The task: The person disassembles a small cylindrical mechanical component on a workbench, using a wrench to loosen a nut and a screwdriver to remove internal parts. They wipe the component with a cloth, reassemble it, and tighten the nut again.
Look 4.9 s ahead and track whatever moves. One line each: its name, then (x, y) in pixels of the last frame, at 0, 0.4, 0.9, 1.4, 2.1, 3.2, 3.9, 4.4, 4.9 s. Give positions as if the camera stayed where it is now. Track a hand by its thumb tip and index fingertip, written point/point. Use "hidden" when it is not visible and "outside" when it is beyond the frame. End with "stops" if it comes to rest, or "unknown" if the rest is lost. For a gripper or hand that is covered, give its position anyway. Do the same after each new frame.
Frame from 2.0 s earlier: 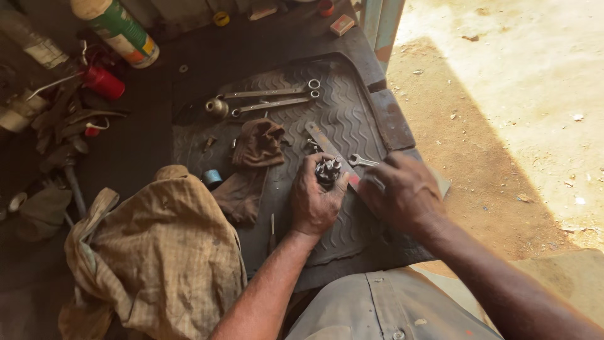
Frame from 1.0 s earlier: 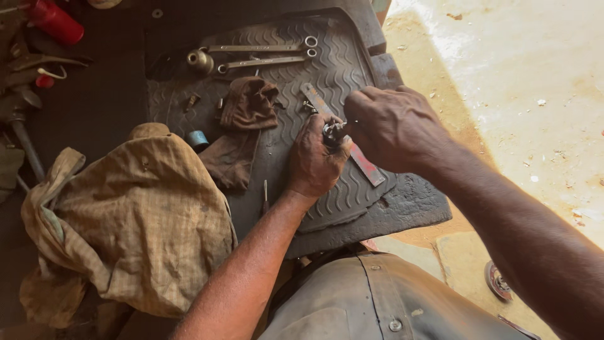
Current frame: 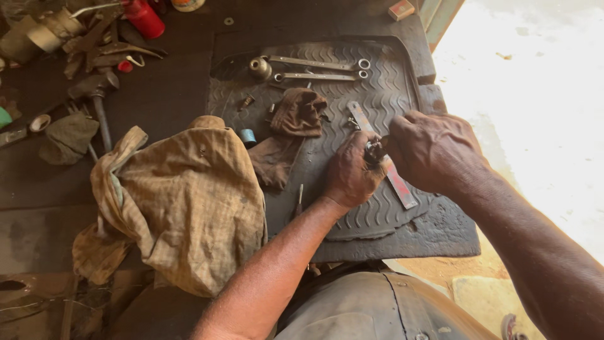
cylindrical metal starter solenoid: (374, 152) (376, 152) (371, 154) (367, 153) (350, 141) (376, 153) (368, 154) (368, 150) (372, 145)
silver open-end wrench: hidden hidden hidden (387, 145) (417, 153) (417, 153) hidden hidden hidden
left hand: (387, 160)/(377, 141) (390, 161)/(381, 141) (386, 164)/(377, 146) (382, 163)/(371, 142) (364, 148)/(356, 136) (390, 162)/(385, 124) (380, 163)/(372, 110) (384, 162)/(370, 105) (385, 159)/(375, 103)
right hand: (378, 138)/(403, 140) (380, 146)/(408, 143) (380, 149)/(405, 158) (383, 154)/(411, 168) (378, 189)/(382, 163) (395, 176)/(401, 150) (372, 159)/(380, 148) (377, 144)/(377, 138) (382, 152)/(390, 135)

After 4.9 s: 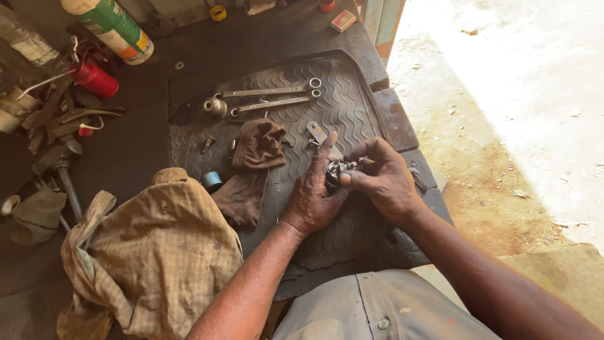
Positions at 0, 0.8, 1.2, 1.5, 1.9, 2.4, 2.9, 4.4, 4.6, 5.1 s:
silver open-end wrench: hidden hidden hidden hidden hidden hidden hidden (411, 172) (404, 172) (387, 152)
left hand: (353, 183)/(329, 131) (355, 183)/(330, 134) (354, 185)/(331, 133) (353, 184)/(330, 133) (353, 182)/(330, 133) (355, 183)/(332, 133) (354, 183)/(331, 134) (362, 176)/(350, 158) stops
right hand: (348, 177)/(353, 158) (351, 179)/(348, 166) (350, 173)/(353, 162) (350, 174)/(350, 163) (349, 171)/(356, 163) (352, 177)/(349, 164) (348, 178)/(353, 157) (415, 174)/(406, 163) (410, 174)/(400, 167) (391, 147)/(384, 150)

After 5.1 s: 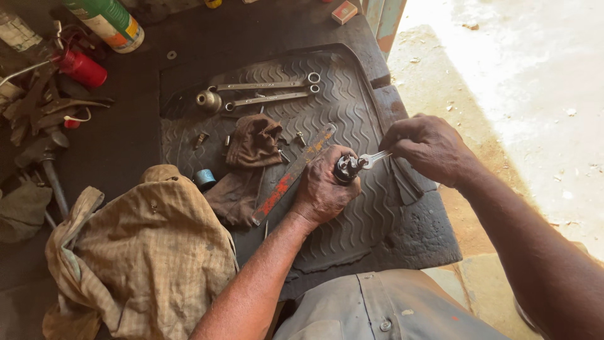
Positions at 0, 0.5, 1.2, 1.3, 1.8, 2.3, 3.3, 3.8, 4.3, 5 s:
cylindrical metal starter solenoid: (345, 168) (350, 165) (344, 166) (343, 167) (342, 168) (344, 163) (347, 168) (352, 166) (361, 166) (350, 165)
silver open-end wrench: (388, 153) (359, 220) (385, 185) (385, 177) (389, 150) (372, 137) (394, 167) (385, 173) (385, 186) (389, 169)
left hand: (356, 179)/(353, 161) (361, 175)/(350, 157) (360, 177)/(349, 156) (357, 179)/(349, 158) (352, 178)/(348, 160) (352, 171)/(350, 155) (367, 180)/(353, 163) (363, 169)/(355, 159) (371, 164)/(357, 160) (361, 169)/(355, 158)
right hand: (393, 148)/(384, 151) (358, 206)/(348, 203) (390, 187)/(390, 171) (390, 181)/(385, 172) (385, 151)/(376, 147) (366, 142)/(364, 144) (382, 163)/(393, 180) (376, 167)/(375, 177) (375, 180)/(369, 181) (375, 162)/(379, 171)

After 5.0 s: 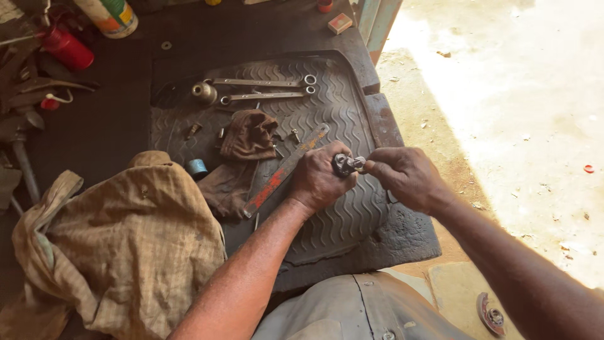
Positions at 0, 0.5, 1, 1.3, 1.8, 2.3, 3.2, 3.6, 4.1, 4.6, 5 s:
silver open-end wrench: (379, 170) (372, 167) (375, 181) (366, 188) (377, 170) (371, 170) (374, 175) (394, 190) (396, 190) (397, 192) (396, 196)
left hand: (353, 170)/(347, 158) (357, 161)/(343, 154) (357, 165)/(347, 157) (360, 162)/(344, 157) (356, 171)/(343, 156) (353, 162)/(342, 155) (360, 161)/(345, 154) (345, 195)/(331, 144) (332, 195)/(315, 154) (322, 179)/(311, 155) (347, 193)/(340, 148)
right hand: (367, 163)/(369, 173) (363, 164)/(363, 176) (368, 176)/(363, 176) (361, 176)/(355, 182) (372, 162)/(368, 177) (361, 163)/(360, 171) (370, 176)/(370, 167) (384, 189)/(387, 171) (394, 188)/(402, 170) (399, 190)/(406, 168) (396, 193)/(403, 170)

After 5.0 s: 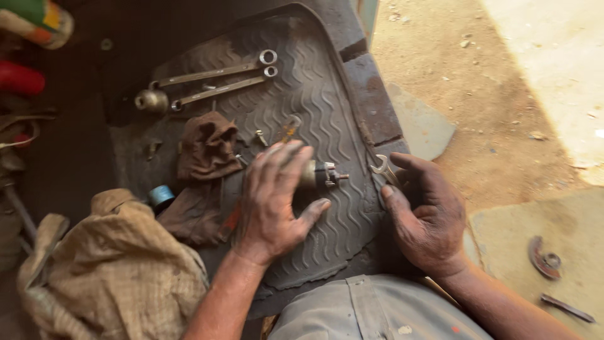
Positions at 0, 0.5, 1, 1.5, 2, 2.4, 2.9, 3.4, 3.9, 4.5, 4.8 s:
cylindrical metal starter solenoid: (310, 176) (276, 190) (269, 178) (183, 211) (221, 182) (272, 161) (287, 150) (281, 145) stops
silver open-end wrench: (395, 185) (363, 204) (368, 208) (368, 208) (368, 208) (368, 208) hidden hidden hidden hidden hidden
screwdriver with dark handle: (203, 290) (203, 290) (203, 290) (203, 290) (263, 281) (327, 272) (284, 239) (272, 243) (261, 220) hidden hidden
left hand: (324, 202)/(304, 152) (307, 193)/(276, 165) (248, 155)/(260, 148) (143, 191)/(176, 185) (190, 155)/(212, 157) (256, 133)/(266, 139) (263, 127)/(282, 131) (259, 121)/(280, 128) stops
right hand: (389, 189)/(397, 160) (337, 198)/(334, 180) (341, 169)/(338, 152) (255, 210)/(245, 199) (251, 270)/(243, 258) (320, 239)/(327, 227) (302, 220)/(315, 216) (289, 236)/(285, 217) (284, 201)/(278, 188) (283, 195)/(280, 184) (286, 196)/(280, 185)

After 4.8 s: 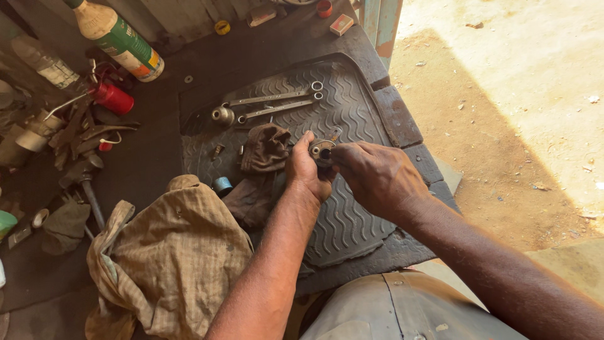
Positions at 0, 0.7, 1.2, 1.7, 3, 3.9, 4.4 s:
cylindrical metal starter solenoid: (324, 154) (323, 150) (322, 148) (321, 138) (312, 146) (317, 160) (321, 168)
left hand: (306, 132)/(320, 139) (310, 128)/(322, 137) (310, 124)/(322, 134) (310, 121)/(325, 128) (303, 128)/(322, 131) (312, 120)/(330, 124) (299, 148)/(317, 149)
right hand: (340, 168)/(337, 156) (339, 159)/(337, 156) (335, 157)/(338, 157) (333, 154)/(337, 150) (322, 167)/(325, 157) (318, 170)/(317, 154) (361, 115)/(361, 120)

